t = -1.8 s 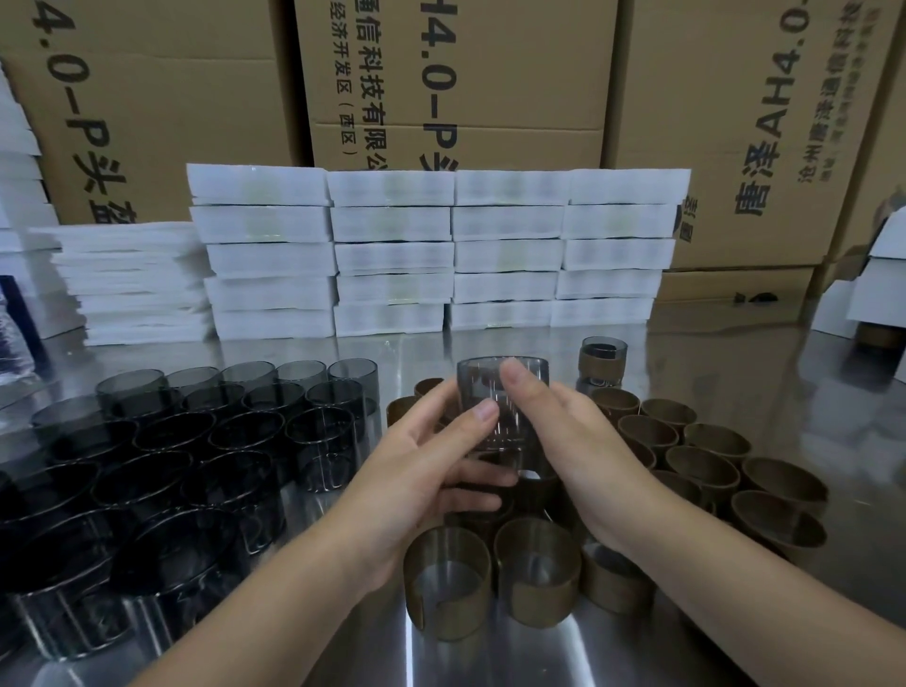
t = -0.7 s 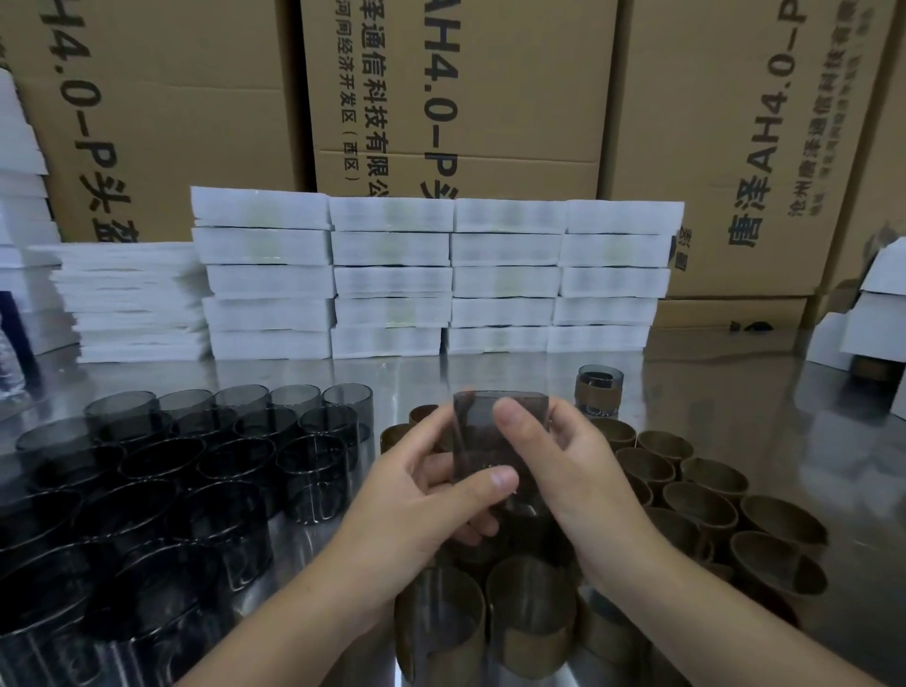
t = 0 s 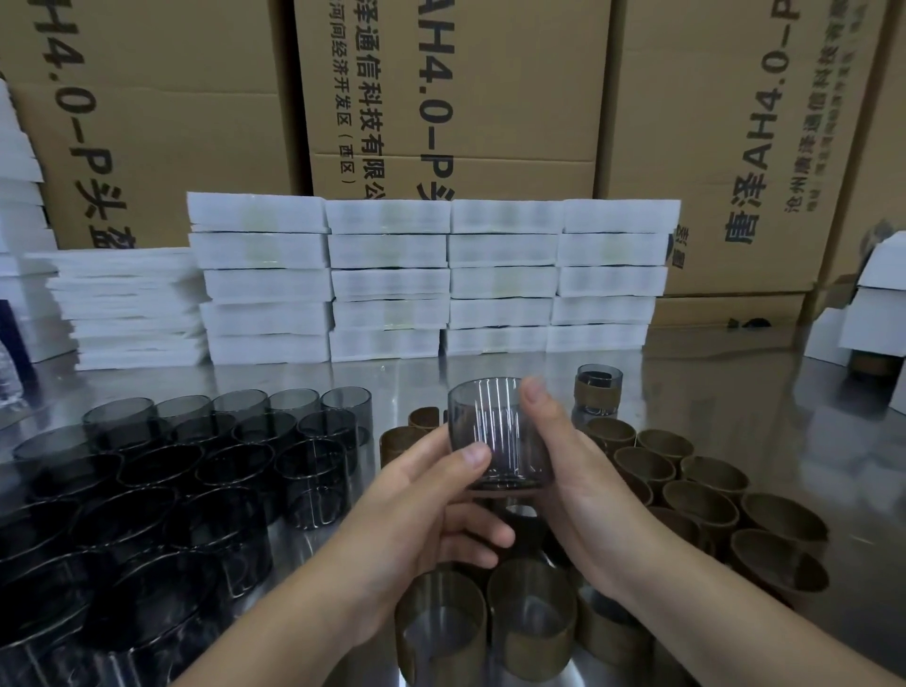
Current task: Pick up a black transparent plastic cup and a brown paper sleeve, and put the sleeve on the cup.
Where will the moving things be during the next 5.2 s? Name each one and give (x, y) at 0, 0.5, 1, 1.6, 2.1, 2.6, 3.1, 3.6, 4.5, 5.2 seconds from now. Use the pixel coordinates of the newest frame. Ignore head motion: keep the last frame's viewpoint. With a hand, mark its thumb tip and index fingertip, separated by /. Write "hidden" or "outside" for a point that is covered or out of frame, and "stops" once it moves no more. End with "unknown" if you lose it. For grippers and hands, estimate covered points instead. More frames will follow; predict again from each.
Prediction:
black transparent plastic cup: (498, 433) (495, 442) (499, 440) (499, 436) (502, 431) (443, 423) (480, 435) (502, 442) (485, 454) (405, 421)
left hand: (491, 459)/(518, 443) (513, 487)/(516, 433) (514, 478)/(500, 404) (502, 467)/(507, 418) (497, 458)/(509, 417) (436, 410)/(469, 428) (439, 411)/(498, 449) (452, 427)/(507, 462) (486, 454)/(459, 385) (392, 398)/(390, 390)
right hand: (510, 381)/(451, 425) (476, 430)/(497, 420) (483, 425)/(502, 415) (514, 380)/(460, 417) (529, 381)/(455, 419) (459, 437)/(464, 392) (444, 489)/(464, 373) (485, 420)/(484, 384) (508, 402)/(462, 382) outside/(422, 614)

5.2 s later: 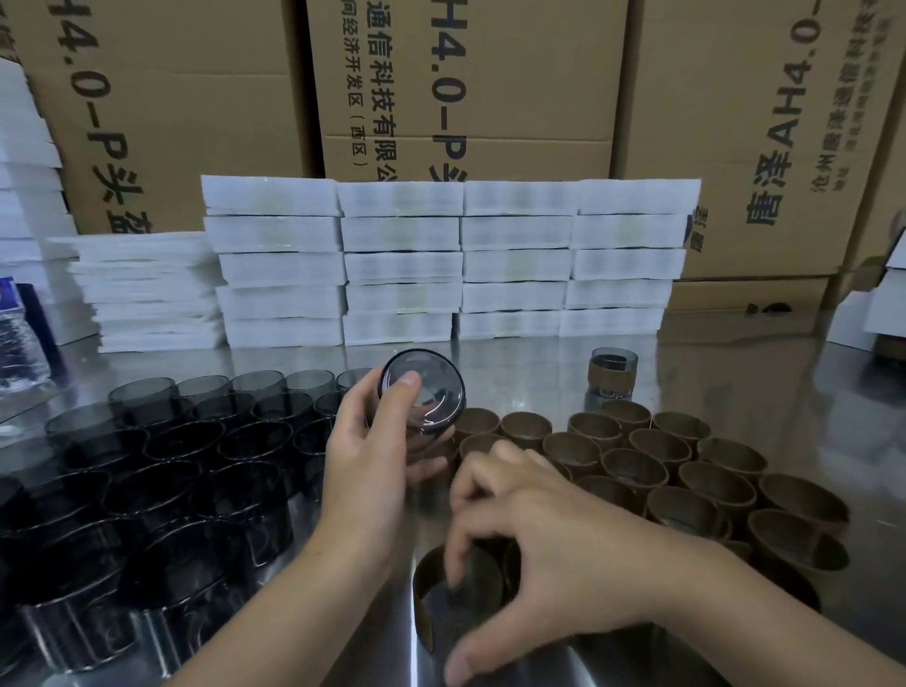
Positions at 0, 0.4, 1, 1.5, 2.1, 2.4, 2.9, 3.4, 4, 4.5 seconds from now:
black transparent plastic cup: (420, 398) (411, 398) (445, 423) (452, 412) (438, 402) (434, 405) (471, 409) (481, 415) (476, 433) (475, 431)
brown paper sleeve: (456, 595) (460, 510) (517, 355) (481, 411) (477, 416) (475, 412) (471, 413) (481, 431) (475, 452) (475, 452)
left hand: (408, 375)/(406, 369) (400, 372)/(401, 368) (412, 373)/(455, 388) (481, 416)/(464, 378) (499, 464)/(455, 356) (490, 467)/(462, 356) (470, 379)/(488, 386) (443, 374)/(495, 384) (418, 383)/(490, 413) (414, 384)/(480, 406)
right hand: (438, 669)/(440, 583) (447, 550)/(464, 542) (506, 386)/(521, 401) (471, 459)/(464, 404) (503, 419)/(488, 370) (507, 412)/(480, 382) (503, 374)/(466, 393) (530, 376)/(461, 391) (516, 388)/(452, 412) (518, 391)/(454, 420)

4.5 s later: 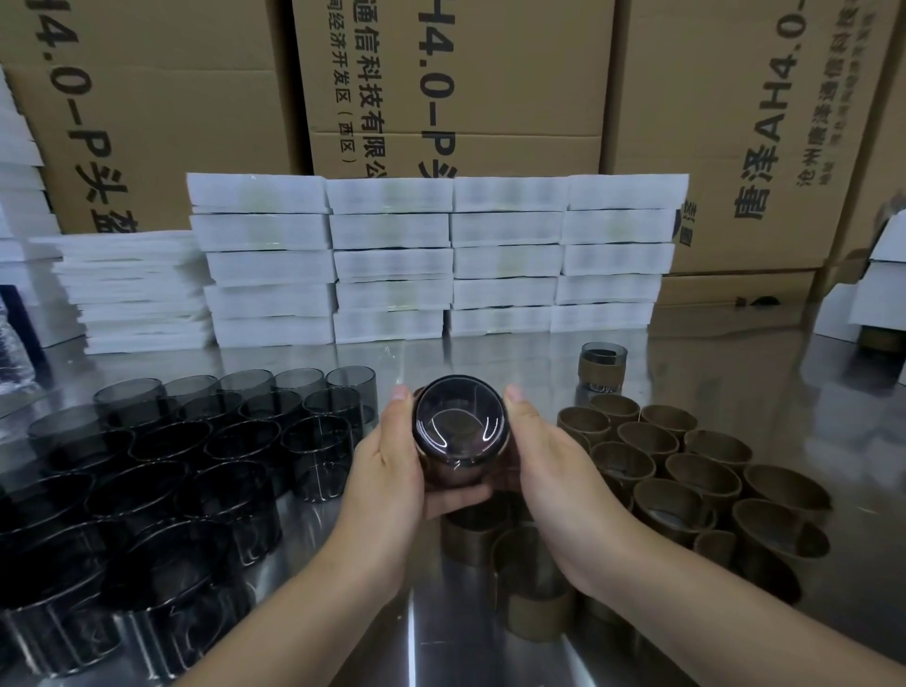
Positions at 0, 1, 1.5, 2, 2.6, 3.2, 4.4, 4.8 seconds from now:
black transparent plastic cup: (460, 426) (453, 394) (557, 355) (550, 372) (567, 370) stops
brown paper sleeve: (460, 448) (457, 408) (557, 362) (551, 380) (569, 382) stops
black transparent plastic cup: (317, 456) (317, 456) (317, 456) (317, 456) (313, 459) (387, 367) (476, 414) (479, 417)
left hand: (401, 381)/(467, 402) (402, 371)/(453, 363) (564, 522)/(569, 461) (549, 525)/(556, 504) (490, 503)/(500, 452) (490, 463)/(489, 461) (445, 429)/(447, 396) (445, 433)/(451, 398)
right hand: (504, 386)/(441, 417) (490, 355)/(457, 344) (564, 355)/(562, 355) (564, 359)/(554, 358) (324, 459)/(321, 439) (392, 388)/(408, 370) (454, 451)/(464, 367) (451, 455)/(467, 353)

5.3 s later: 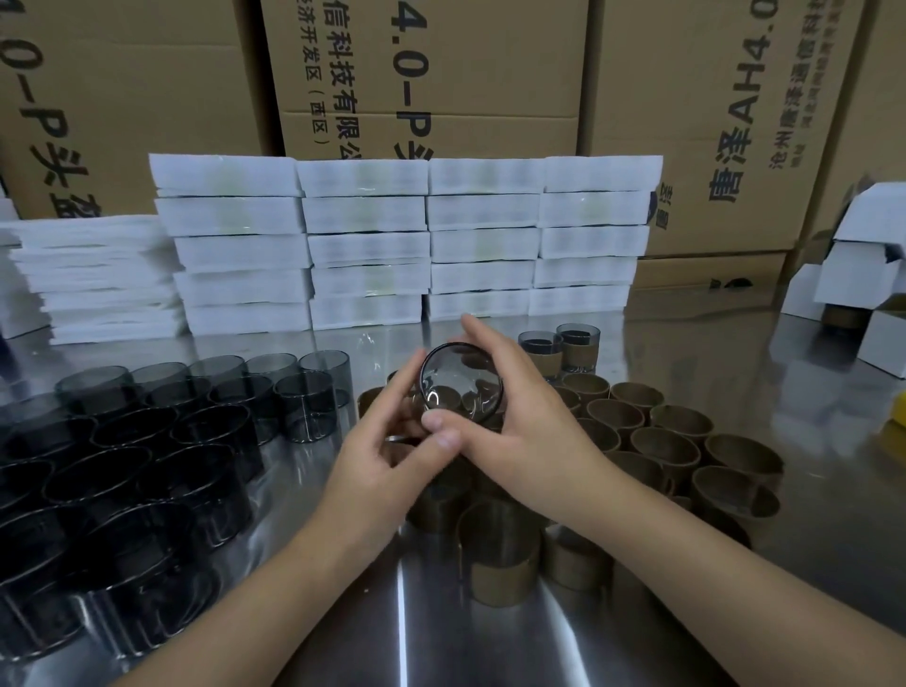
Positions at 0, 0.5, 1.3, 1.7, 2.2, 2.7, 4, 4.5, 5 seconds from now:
black transparent plastic cup: (459, 387) (460, 397) (477, 426) (469, 418) (454, 403) (439, 392) (470, 408) (472, 422) (472, 420)
left hand: (451, 435)/(432, 347) (476, 460)/(452, 364) (491, 478)/(477, 382) (487, 476)/(460, 377) (484, 466)/(443, 371) (467, 453)/(429, 365) (492, 464)/(475, 369) (500, 476)/(475, 368) (502, 479)/(470, 371)
right hand: (421, 415)/(452, 311) (411, 431)/(439, 350) (432, 394)/(459, 386) (463, 358)/(444, 371) (482, 364)/(459, 330) (472, 405)/(445, 340) (431, 449)/(460, 371) (422, 425)/(472, 381) (467, 362)/(470, 387)

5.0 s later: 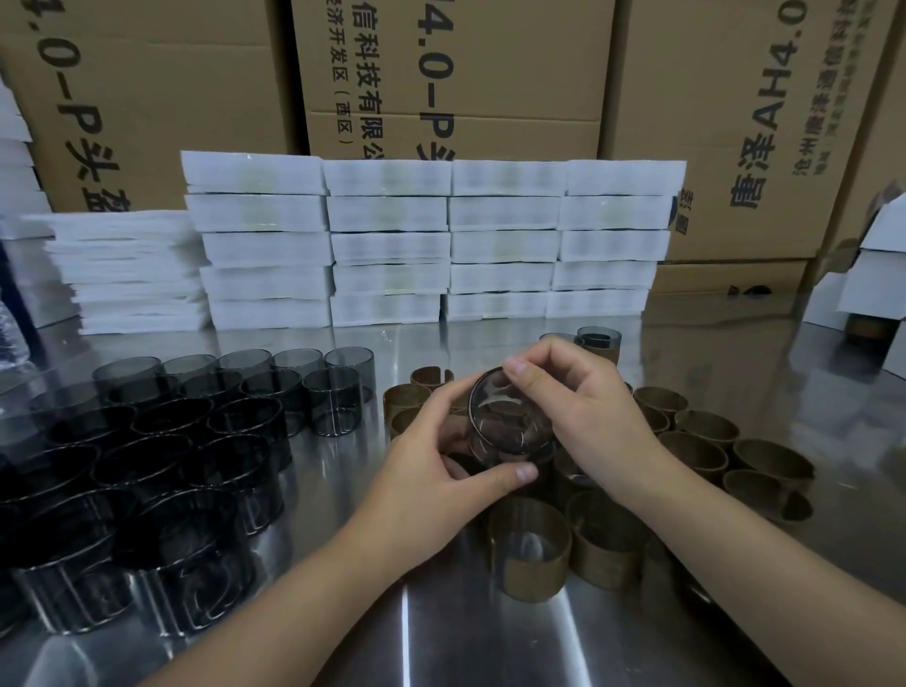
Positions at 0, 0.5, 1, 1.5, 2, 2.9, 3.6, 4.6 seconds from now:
black transparent plastic cup: (508, 418) (490, 407) (498, 413) (499, 408) (494, 410) (503, 420) (503, 418) (505, 409)
left hand: (536, 476)/(504, 369) (525, 439)/(493, 382) (507, 415)/(476, 352) (528, 439)/(488, 363) (554, 486)/(478, 353) (547, 471)/(517, 407) (543, 471)/(497, 377) (543, 450)/(508, 373)
right hand: (501, 361)/(504, 385) (514, 339)/(468, 360) (490, 385)/(460, 387) (477, 371)/(469, 399) (461, 427)/(469, 368) (500, 376)/(469, 398) (496, 363)/(466, 356) (496, 373)/(471, 373)

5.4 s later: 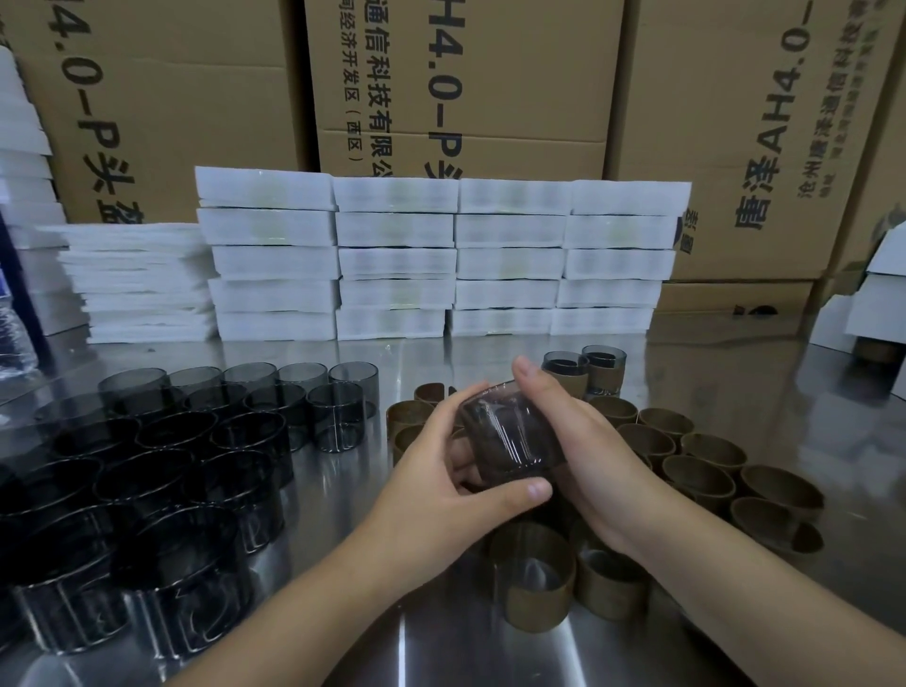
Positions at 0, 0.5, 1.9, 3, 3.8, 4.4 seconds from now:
black transparent plastic cup: (510, 432) (464, 424) (484, 430) (406, 401) (448, 425) (457, 414)
brown paper sleeve: (481, 527) (481, 527) (481, 527) (526, 412) (505, 370) (494, 411)
left hand: (550, 502)/(506, 390) (475, 396)/(495, 427) (494, 433)/(473, 379) (409, 379)/(409, 378) (415, 365)/(469, 398) (494, 430)/(459, 389)
right hand: (500, 365)/(462, 411) (446, 452)/(459, 359) (514, 379)/(461, 382) (495, 386)/(545, 445) (498, 393)/(503, 419) (470, 442)/(480, 335)

